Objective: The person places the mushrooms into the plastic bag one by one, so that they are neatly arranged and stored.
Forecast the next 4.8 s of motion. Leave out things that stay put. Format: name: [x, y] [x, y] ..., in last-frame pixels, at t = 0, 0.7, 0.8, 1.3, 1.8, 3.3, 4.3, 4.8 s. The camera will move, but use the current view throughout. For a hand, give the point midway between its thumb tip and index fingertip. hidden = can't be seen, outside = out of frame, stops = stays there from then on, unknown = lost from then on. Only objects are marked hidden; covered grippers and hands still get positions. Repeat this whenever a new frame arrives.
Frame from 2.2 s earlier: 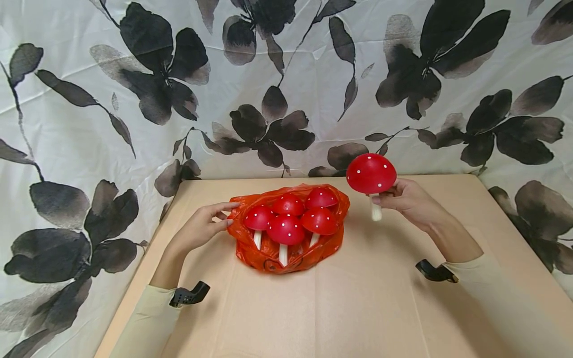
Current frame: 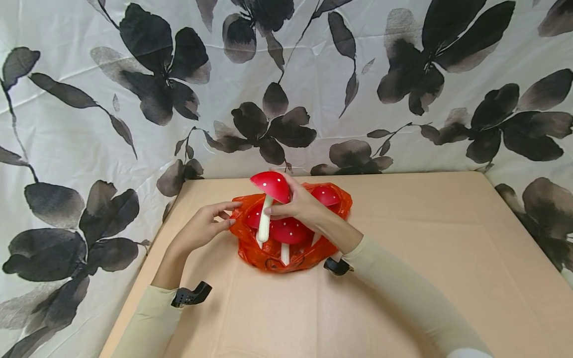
large red mushroom with white dots: [270, 193] [254, 208] [253, 209] [252, 214] [254, 218] [253, 218] [253, 223] [252, 228]
right hand: [265, 191] [251, 199] [249, 200] [246, 202] [242, 206] [249, 213] [250, 216] [247, 222]

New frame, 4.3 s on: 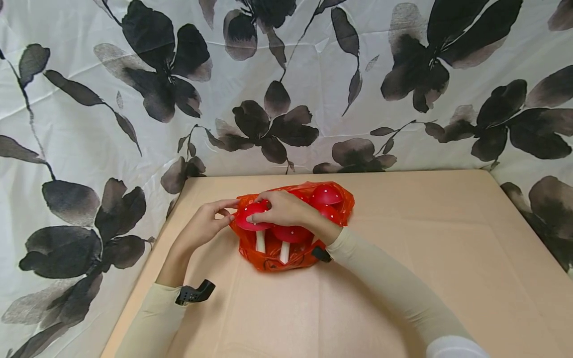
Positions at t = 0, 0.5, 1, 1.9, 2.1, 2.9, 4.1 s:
large red mushroom with white dots: [255, 220] [254, 225] [254, 231] stops
right hand: [252, 214] [249, 220] [252, 226] [280, 192] [296, 189] [335, 187] unknown

